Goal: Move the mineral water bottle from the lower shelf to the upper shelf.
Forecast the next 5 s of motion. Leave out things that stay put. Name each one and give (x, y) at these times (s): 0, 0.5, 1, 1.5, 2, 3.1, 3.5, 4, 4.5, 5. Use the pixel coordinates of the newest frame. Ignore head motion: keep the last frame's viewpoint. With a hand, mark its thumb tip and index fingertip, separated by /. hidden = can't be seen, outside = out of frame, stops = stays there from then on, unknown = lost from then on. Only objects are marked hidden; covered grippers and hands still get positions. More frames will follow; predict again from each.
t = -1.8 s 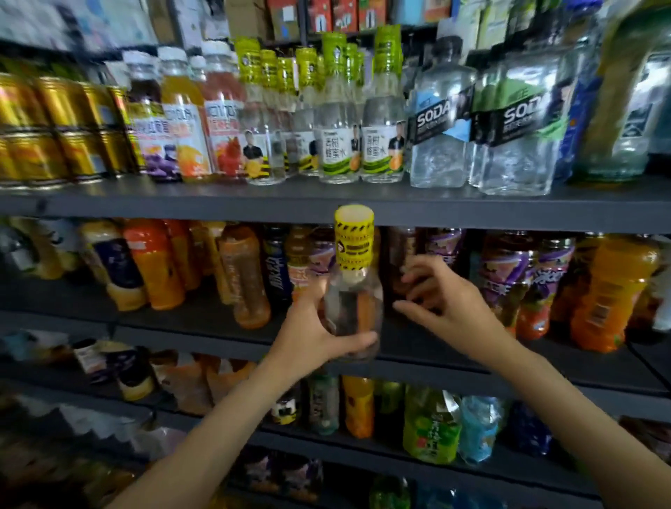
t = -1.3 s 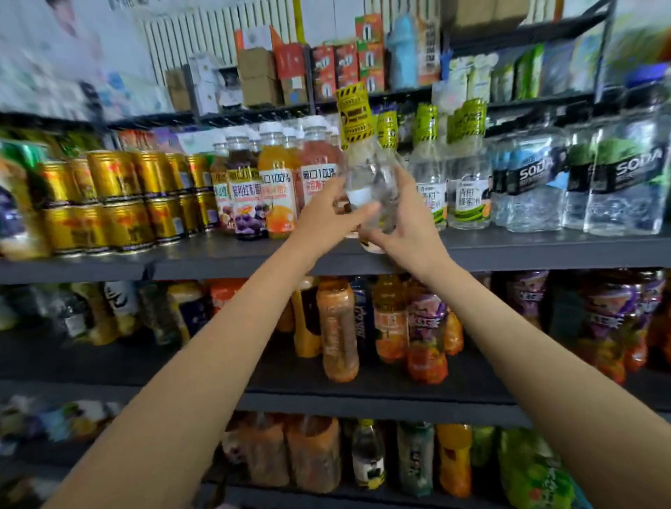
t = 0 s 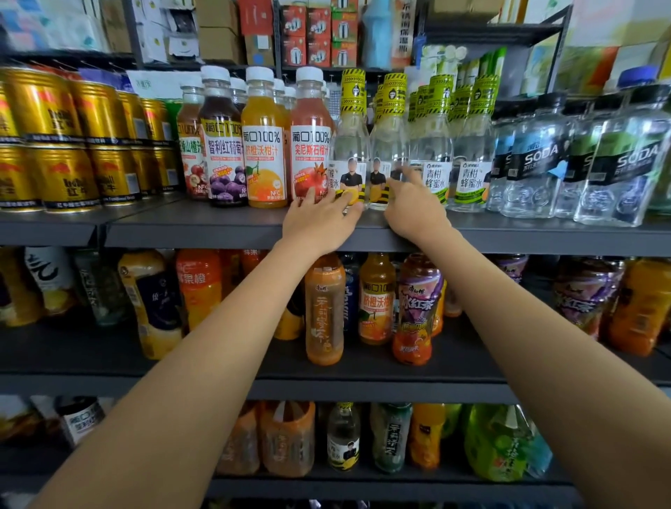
clear honey water bottle with yellow striped cap: (389, 149) (386, 167) stops
amber tea bottle with white cap: (325, 310) (325, 310) (324, 298) (311, 338) (265, 376) (382, 308) (381, 304) (380, 297) stops
blue Mizone sports drink bottle: (350, 294) (350, 294) (350, 294) (350, 294) (350, 294) (340, 282) (339, 283) (290, 324) (578, 335) outside
left hand: (360, 201)/(351, 186) (333, 294)/(334, 261) (344, 330)/(314, 308) (339, 377)/(307, 344) (240, 415)/(218, 373) (344, 306)/(324, 285) (353, 304)/(326, 287) (303, 360)/(282, 324) (610, 407)/(537, 328) outside
right hand: (390, 202)/(389, 177) (428, 297)/(425, 274) (405, 340)/(432, 314) (364, 349)/(376, 321) (257, 397)/(273, 351) (366, 305)/(398, 276) (366, 326)/(397, 303) (379, 339)/(398, 315) outside/(624, 345) outside

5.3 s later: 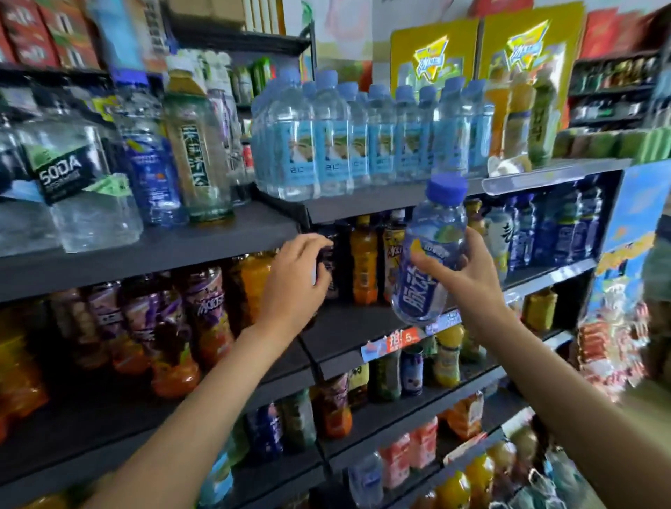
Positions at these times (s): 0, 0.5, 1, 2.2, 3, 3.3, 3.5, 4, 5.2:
blue Mizone sports drink bottle: (431, 252) (357, 278) (330, 271) (332, 270) hidden hidden hidden hidden hidden
orange juice bottle with yellow cap: (255, 283) (255, 283) (255, 283) (264, 287) outside hidden hidden hidden hidden
orange juice bottle with yellow cap: (364, 262) (364, 262) (364, 262) (364, 279) outside outside outside hidden hidden
left hand: (322, 262)/(330, 244) (321, 323)/(315, 296) (325, 332)/(315, 313) (286, 312)/(246, 308) outside unknown
right hand: (411, 259)/(433, 231) (343, 282)/(360, 264) (346, 313)/(347, 295) (355, 320)/(359, 294) outside/(5, 455) outside outside unknown

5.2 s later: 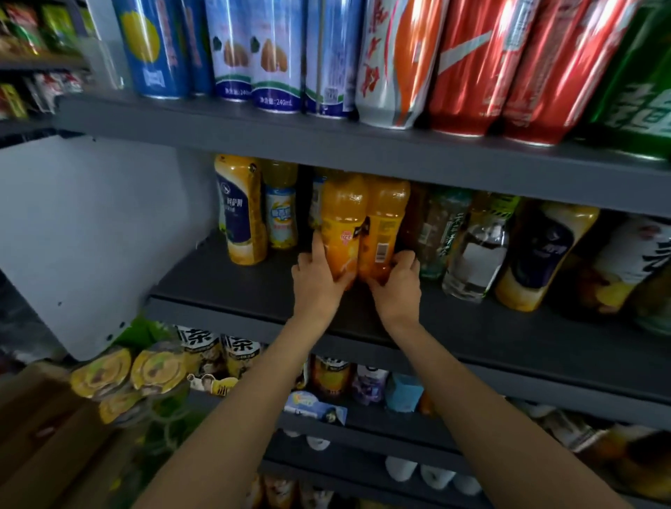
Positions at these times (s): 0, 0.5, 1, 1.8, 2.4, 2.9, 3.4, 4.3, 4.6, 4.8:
orange juice bottle with yellow cap: (342, 222) (347, 211) (347, 208) (360, 215) stops
orange juice bottle with yellow cap: (383, 226) (395, 218) (385, 208) (391, 209) stops
green tea bottle with white cap: (440, 233) (440, 233) (440, 233) (432, 220) (553, 304) outside outside outside outside outside
left hand: (351, 266)/(313, 225) (352, 239)/(321, 208) (346, 245)/(322, 209) (341, 270)/(321, 237) (464, 323)/(461, 273) outside outside outside outside outside
right hand: (371, 277)/(392, 262) (380, 275)/(379, 241) (376, 259)/(382, 228) (413, 223)/(469, 195) (513, 326)/(571, 289) outside outside outside outside outside

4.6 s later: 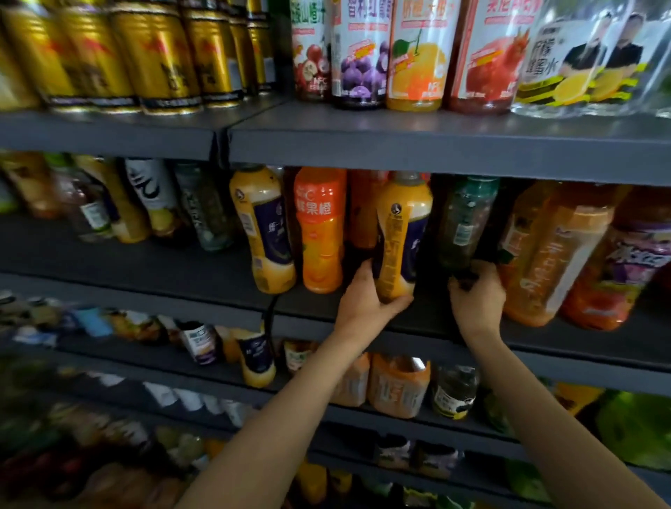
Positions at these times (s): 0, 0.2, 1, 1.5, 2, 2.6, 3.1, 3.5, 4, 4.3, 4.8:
yellow and navy milk tea bottle: (401, 239) (359, 253) (18, 288) (30, 221) (112, 220) (169, 220) (167, 201) (162, 204) stops
yellow and navy milk tea bottle: (117, 199) (117, 199) (117, 199) (117, 199) (114, 195) (100, 190) (100, 190) (100, 190) (100, 190) (100, 190) hidden
dark lemon drink bottle with white label: (154, 197) (154, 197) (154, 197) (154, 197) (143, 200) (128, 204) (94, 203) stops
mineral water bottle with light blue label: (92, 321) (92, 321) (92, 321) (92, 321) (92, 321) (92, 321) (92, 321) (92, 321) (92, 313) (80, 316) (131, 376)
left hand: (414, 294)/(378, 256) (376, 321)/(353, 280) (22, 338)/outside (26, 273)/(28, 242) (116, 234)/(121, 209) (140, 222)/(145, 202) (104, 242)/(114, 217) outside outside outside/(4, 338) (112, 410)/(137, 353)
right hand: (456, 277)/(473, 261) (405, 294)/(405, 281) outside/(61, 271) (41, 244)/(57, 199) (108, 223)/(145, 194) (165, 266)/(196, 246) (166, 237)/(193, 221) (50, 326)/(59, 314) (65, 307)/(95, 296) (49, 315)/(82, 291) (61, 378)/(98, 344)

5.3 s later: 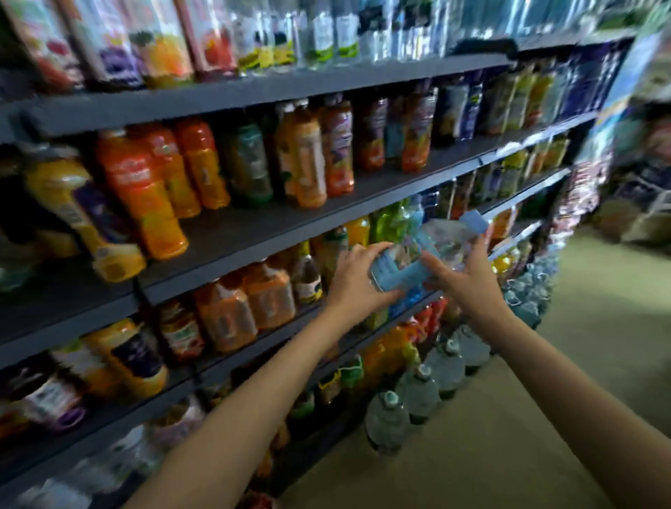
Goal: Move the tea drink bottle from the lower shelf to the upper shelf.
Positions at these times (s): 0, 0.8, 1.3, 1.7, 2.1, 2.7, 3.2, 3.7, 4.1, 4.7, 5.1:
mineral water bottle with light blue label: (425, 253) (474, 201) (483, 196) (511, 147) (574, 32) outside outside outside stops
mineral water bottle with light blue label: hidden (425, 210) (444, 204) (514, 164) (554, 45) outside outside stops
iced tea bottle with yellow and white label: hidden (500, 104) (500, 104) (500, 104) (500, 104) (500, 104) (500, 104) (500, 104) (500, 104) (501, 107) (470, 116)
left hand: (405, 291)/(390, 246) (434, 208)/(412, 194) (456, 189)/(435, 198) (511, 144)/(506, 138) outside outside outside (530, 18)/outside (530, 94)/(529, 88) (479, 147)/(470, 136) (452, 153)/(443, 134)
right hand: (417, 248)/(448, 230) (469, 205)/(471, 185) (487, 202)/(474, 183) (514, 152)/(509, 120) (587, 23)/outside outside (540, 18)/outside (536, 21)/outside (521, 113)/(522, 102) (496, 128)/(498, 120) (467, 138)/(462, 121)

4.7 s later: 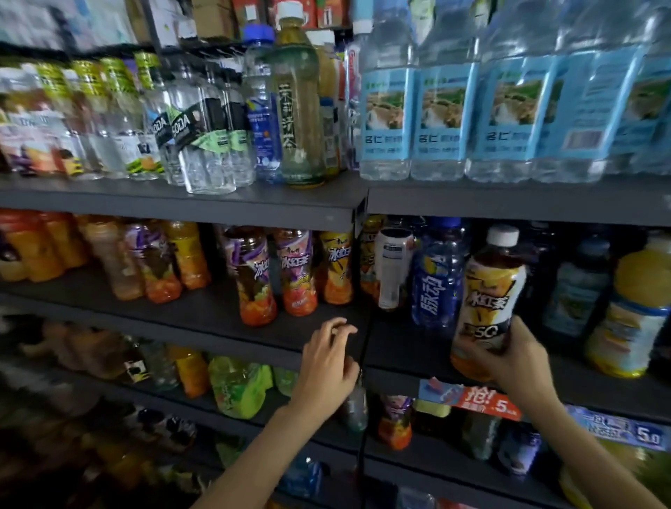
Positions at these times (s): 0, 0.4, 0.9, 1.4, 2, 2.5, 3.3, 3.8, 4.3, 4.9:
iced tea bottle with yellow and white label: (488, 304) (369, 290) (356, 314) (353, 274) (357, 264) stops
pale yellow drink bottle with white cap: (632, 310) (632, 310) (632, 310) (632, 310) (632, 310) (632, 310) (595, 304) (521, 309) (518, 308) (303, 350)
orange juice bottle with yellow cap: outside outside outside outside outside outside outside outside outside (463, 348)
left hand: (353, 352)/(356, 323) (302, 331)/(307, 296) (296, 334)/(305, 306) (298, 324)/(304, 293) (297, 320)/(303, 291) (306, 330)/(319, 312) (472, 367)/(460, 333) (549, 342)/(523, 307) (547, 345)/(522, 311) (344, 392)/(327, 354)
right hand: (459, 341)/(487, 327) (342, 324)/(376, 292) (322, 329)/(361, 308) (337, 297)/(370, 282) (347, 285)/(374, 287) (406, 310)/(427, 303) (571, 346)/(600, 340) (617, 364)/(639, 340) outside (417, 369)/(451, 348)

